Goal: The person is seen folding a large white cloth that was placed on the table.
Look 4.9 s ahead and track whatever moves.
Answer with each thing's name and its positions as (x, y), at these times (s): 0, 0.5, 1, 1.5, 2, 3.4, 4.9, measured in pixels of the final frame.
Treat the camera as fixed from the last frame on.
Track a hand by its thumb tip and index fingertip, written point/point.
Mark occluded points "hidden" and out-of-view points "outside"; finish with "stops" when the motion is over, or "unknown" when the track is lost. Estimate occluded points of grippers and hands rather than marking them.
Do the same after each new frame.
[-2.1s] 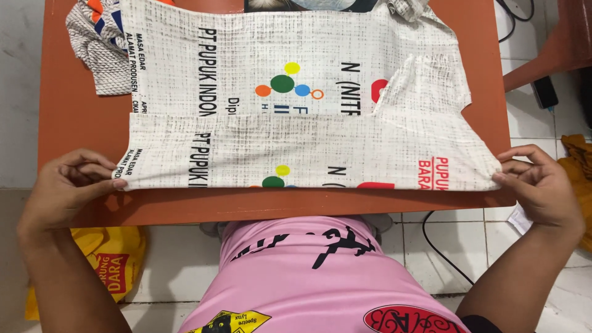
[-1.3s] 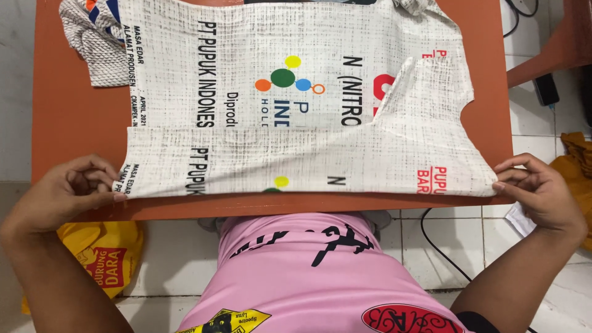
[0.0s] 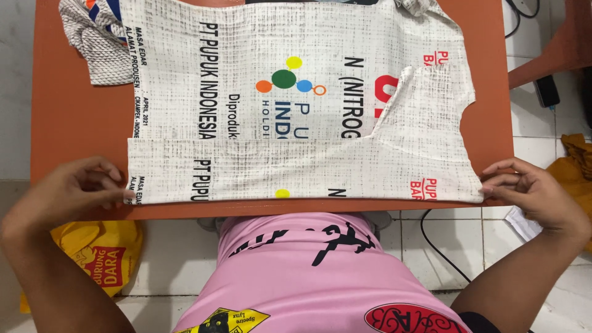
white printed sack-pattern shirt: (297, 108) (298, 108) (297, 107) (295, 101) (300, 103) (304, 103) (312, 116)
left hand: (127, 189)/(117, 184) (150, 148)/(148, 139) (328, 137)/(351, 118) (405, 97)/(427, 65) (413, 92)/(430, 67) (418, 195)/(452, 178) (378, 140)/(392, 123)
right hand: (490, 187)/(487, 174) (497, 91)/(501, 93) (436, 74)/(440, 59) (446, 68)/(451, 63) (470, 84)/(470, 75) (483, 103)/(474, 110) (452, 127)/(442, 110)

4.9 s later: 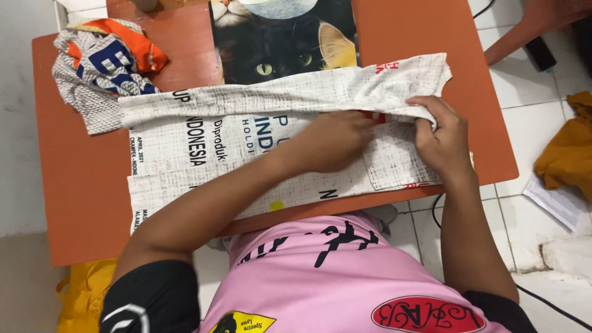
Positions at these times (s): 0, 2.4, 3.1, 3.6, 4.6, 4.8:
white printed sack-pattern shirt: (289, 135) (281, 137) (299, 162) (285, 150) (277, 146) (277, 145)
left hand: (354, 146)/(365, 128) (83, 94)/(91, 92) (142, 168)/(148, 148) (108, 131)/(92, 112) (111, 135)/(106, 115) (119, 131)/(115, 116)
right hand: (424, 121)/(410, 106) (427, 65)/(424, 68) (434, 101)/(449, 99) (437, 65)/(448, 51) (428, 68)/(442, 46) (426, 65)/(438, 46)

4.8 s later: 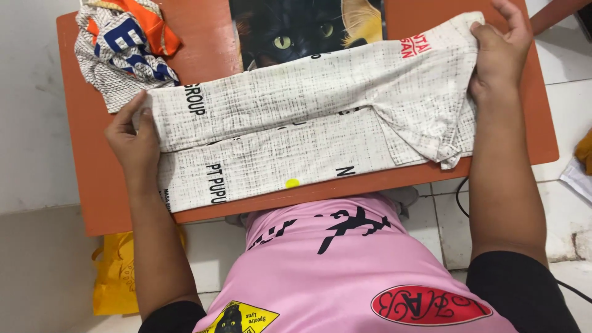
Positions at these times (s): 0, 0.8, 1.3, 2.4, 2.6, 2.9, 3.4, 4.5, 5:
white printed sack-pattern shirt: (302, 123) (304, 121) (301, 120) (298, 120) (298, 120) (296, 119) (294, 120) (289, 123) (294, 123)
left hand: (146, 109)/(141, 93) (146, 115)/(136, 94) (142, 117)/(139, 97) (144, 114)/(136, 94) (139, 114)/(126, 92) (144, 117)/(134, 96) (142, 117)/(134, 95) (130, 115)/(113, 92) (144, 115)/(130, 94)
right hand: (477, 27)/(496, 3) (467, 36)/outside (466, 40)/outside (471, 30)/outside (471, 29)/outside (470, 27)/outside (456, 40)/(483, 2) (474, 33)/(476, 3) (476, 31)/outside

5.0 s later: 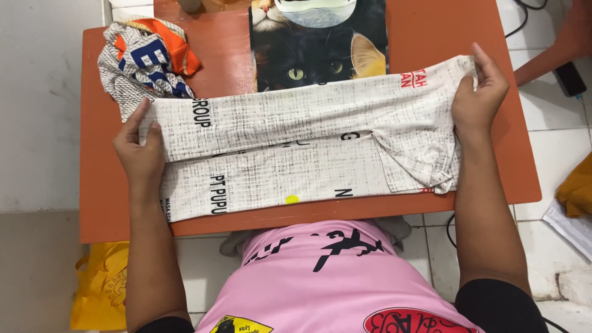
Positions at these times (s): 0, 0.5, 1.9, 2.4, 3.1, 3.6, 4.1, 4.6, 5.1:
white printed sack-pattern shirt: (302, 142) (299, 141) (322, 143) (320, 145) (320, 147) (315, 144) (315, 147) stops
left hand: (157, 123)/(147, 102) (153, 131)/(153, 109) (276, 148)/(277, 126) (421, 150)/(417, 142) (407, 114)/(419, 94) (401, 120)/(413, 91) (404, 119)/(407, 89) (404, 120)/(406, 91) (403, 120)/(406, 94)
right hand: (469, 73)/(475, 43) (461, 79)/(486, 41) (469, 135)/(479, 123) (467, 123)/(460, 115) (471, 85)/(475, 68) (464, 92)/(471, 66) (480, 83)/(486, 69) (484, 78)/(483, 89) (503, 81)/(497, 83)

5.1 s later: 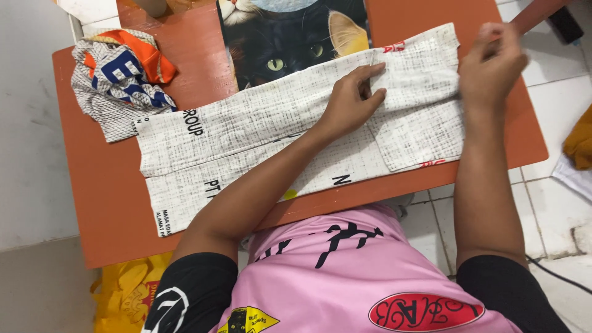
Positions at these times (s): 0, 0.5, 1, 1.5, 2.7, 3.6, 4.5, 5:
white printed sack-pattern shirt: (295, 135) (294, 136) (294, 136) (291, 139) (300, 139) (292, 134) (285, 132) (283, 132)
left hand: (383, 92)/(383, 64) (381, 88)/(381, 64) (378, 97)/(374, 62) (377, 100)/(369, 58) (317, 86)/(297, 82) (133, 103)/(128, 119) (172, 222)/(157, 231) (153, 219)/(146, 221)
right hand: (484, 34)/(478, 38) (439, 48)/(444, 45) (436, 52)/(452, 30) (459, 10)/(466, 21) (469, 3)/(476, 8) (478, 11)/(474, 9) (469, 147)/(485, 139) (494, 144)/(494, 130)

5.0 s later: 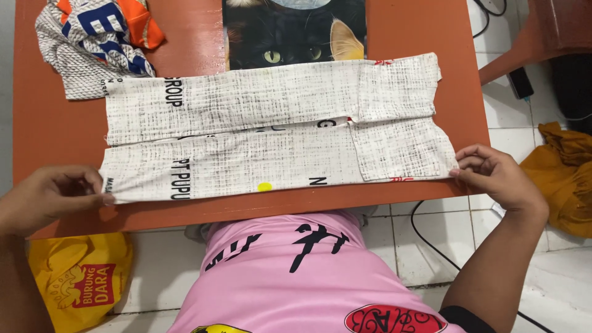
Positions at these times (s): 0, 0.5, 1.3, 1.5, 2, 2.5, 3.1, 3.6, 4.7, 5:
white printed sack-pattern shirt: (276, 128) (282, 130) (279, 143) stops
left hand: (108, 198)/(99, 200) (108, 212)/(90, 208) (142, 175)/(138, 165) (137, 172)/(133, 166) (178, 140)/(174, 127) (370, 140)/(370, 131) (370, 141)/(361, 133) (362, 134)/(373, 126) (367, 202)/(395, 187) (371, 202)/(397, 187)
right hand: (456, 172)/(457, 160) (465, 179)/(464, 171) (429, 136)/(437, 129) (427, 139)/(441, 131) (443, 144)/(445, 136) (440, 125)/(433, 125) (433, 127)/(433, 123) (439, 134)/(450, 127) (446, 184)/(463, 189) (447, 168)/(469, 169)

